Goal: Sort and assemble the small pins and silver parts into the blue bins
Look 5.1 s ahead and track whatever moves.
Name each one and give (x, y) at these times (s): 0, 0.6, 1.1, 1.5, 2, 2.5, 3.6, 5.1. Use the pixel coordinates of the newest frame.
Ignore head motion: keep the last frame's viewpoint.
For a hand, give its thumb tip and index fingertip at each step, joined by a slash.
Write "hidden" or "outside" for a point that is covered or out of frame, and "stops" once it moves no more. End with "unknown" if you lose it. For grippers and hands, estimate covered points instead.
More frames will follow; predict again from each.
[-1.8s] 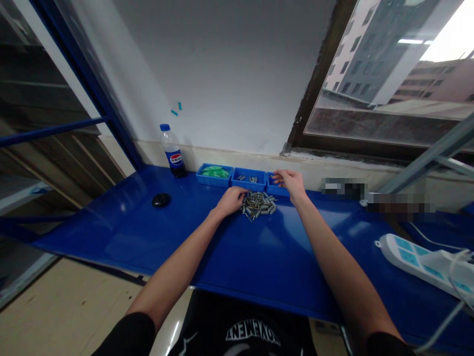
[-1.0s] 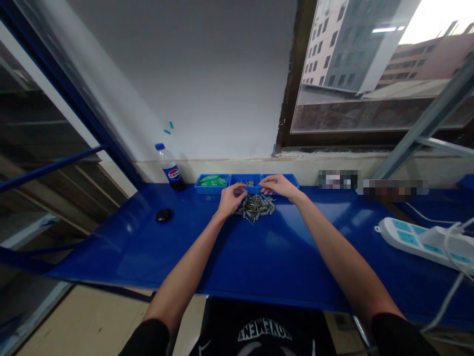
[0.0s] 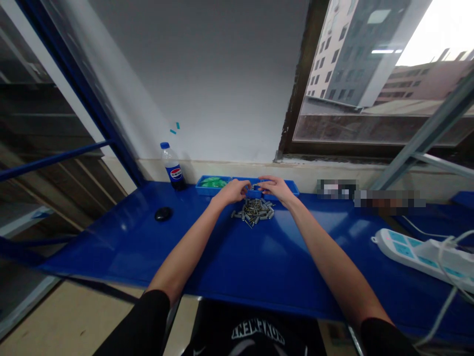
left hand: (243, 197)/(251, 192) (240, 215)/(241, 206) (229, 209)/(237, 205) (247, 199)/(253, 189) (244, 209)/(246, 201) (235, 217)/(240, 210) (251, 195)/(248, 193) (240, 213)/(244, 208)
right hand: (259, 185)/(258, 180) (257, 185)/(256, 184) (258, 187)/(256, 186) (255, 196)/(253, 193) (256, 192)/(255, 189) (259, 188)/(256, 186) (258, 192)/(254, 190) (261, 186)/(259, 183)

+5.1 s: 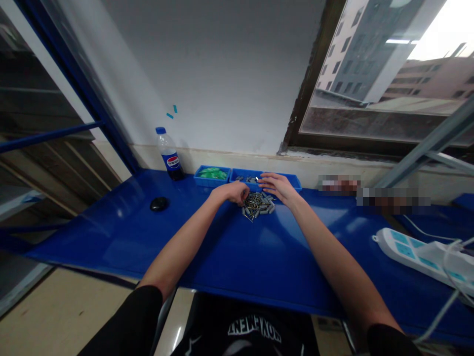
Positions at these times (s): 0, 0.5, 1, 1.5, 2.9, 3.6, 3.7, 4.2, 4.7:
small silver sleeve: hidden (247, 194) (253, 186) (257, 183) hidden hidden hidden hidden hidden
left hand: (240, 206)/(244, 202) (245, 196)/(251, 196) (255, 189)/(251, 186) (245, 205)/(246, 203) (240, 213)/(247, 207) (251, 194)/(251, 191) (253, 191)/(252, 187) (249, 196)/(250, 189) (242, 204)/(244, 198)
right hand: (263, 180)/(260, 177) (263, 181)/(259, 180) (256, 185)/(255, 184) (257, 183)/(258, 182) (260, 181)/(258, 180) (257, 190)/(257, 190) (257, 189)/(257, 189) (257, 188)/(258, 185) (264, 180)/(262, 178)

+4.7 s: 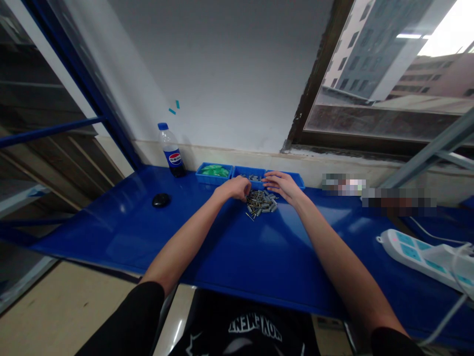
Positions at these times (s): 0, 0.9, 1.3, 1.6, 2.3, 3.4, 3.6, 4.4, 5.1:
small silver sleeve: hidden (253, 187) (253, 185) (261, 181) hidden hidden hidden hidden hidden
left hand: (244, 202)/(246, 196) (251, 191)/(257, 180) (252, 190)/(256, 180) (247, 193)/(247, 192) (246, 196)/(248, 192) (253, 192)/(256, 186) (256, 192)/(257, 185) (242, 194)/(250, 194) (257, 189)/(255, 184)
right hand: (267, 179)/(265, 176) (260, 186)/(257, 185) (256, 187)/(255, 185) (262, 183)/(261, 180) (262, 182)/(260, 179) (259, 189)/(258, 187) (258, 189)/(257, 187) (261, 183)/(258, 179) (260, 187)/(259, 184)

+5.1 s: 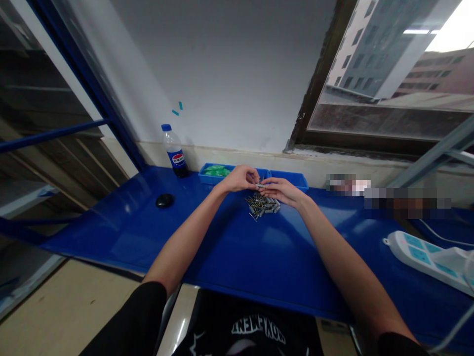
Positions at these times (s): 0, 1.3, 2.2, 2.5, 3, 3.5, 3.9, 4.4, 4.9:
small silver sleeve: (258, 186) (266, 178) hidden hidden hidden hidden hidden hidden hidden
thin metal pin: hidden hidden (266, 182) (277, 176) hidden hidden hidden hidden hidden
thin metal pin: hidden hidden hidden hidden hidden (262, 180) (264, 180) (277, 176) hidden
left hand: (259, 189)/(258, 184) (247, 191)/(253, 189) (259, 190)/(262, 186) (253, 195)/(260, 194) (251, 192)/(256, 195) (258, 183)/(258, 184) (260, 182)/(260, 184) (251, 193)/(259, 193) (250, 194)/(254, 195)
right hand: (263, 188)/(261, 184) (269, 180)/(267, 178) (268, 184)/(268, 183) (277, 177)/(276, 176) (275, 179)/(275, 178) (266, 185)/(264, 183) (268, 183)/(266, 180) (276, 179)/(275, 174) (273, 180)/(272, 177)

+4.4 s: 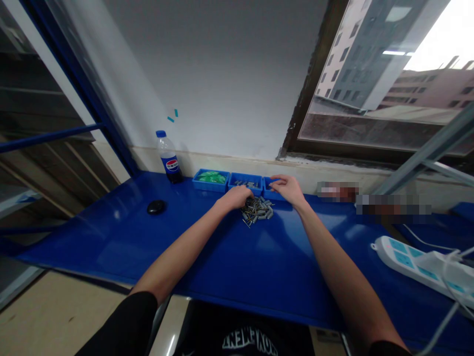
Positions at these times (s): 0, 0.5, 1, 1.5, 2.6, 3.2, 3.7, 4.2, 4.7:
thin metal pin: hidden hidden hidden hidden (253, 189) (259, 190) (269, 181) hidden hidden
thin metal pin: hidden hidden hidden hidden hidden hidden hidden (245, 194) (257, 187)
left hand: (245, 199)/(253, 199) (244, 200)/(248, 201) (250, 192)/(254, 192) (248, 195)/(253, 193) (247, 195)/(254, 193) (254, 197)/(256, 191) (238, 203)/(246, 205) (237, 198)/(245, 198) (253, 188)/(256, 186)
right hand: (270, 185)/(269, 181) (267, 186)/(265, 183) (263, 191)/(261, 188) (262, 191)/(261, 188) (266, 187)/(266, 185) (261, 190)/(260, 190) (270, 180)/(269, 180) (266, 185)/(265, 184) (262, 190)/(260, 188)

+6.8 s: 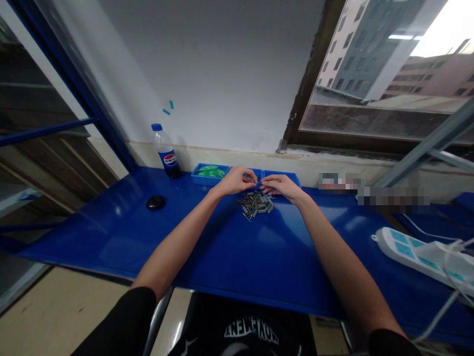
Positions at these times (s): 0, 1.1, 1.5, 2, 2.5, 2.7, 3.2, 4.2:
thin metal pin: (258, 183) (271, 179) hidden hidden hidden hidden hidden hidden
thin metal pin: hidden hidden hidden (252, 179) (258, 179) (260, 182) (273, 176) hidden
left hand: (256, 185)/(257, 185) (244, 198)/(250, 198) (243, 194)/(250, 196) (248, 180)/(253, 179) (256, 182)/(257, 178) (253, 189)/(255, 186) (244, 198)/(250, 197) (249, 188)/(259, 183)
right hand: (262, 183)/(260, 183) (272, 180)/(271, 179) (268, 180)/(268, 180) (265, 183)/(263, 182) (261, 184)/(260, 181) (262, 183)/(262, 181) (273, 178)/(272, 174) (266, 182)/(264, 180)

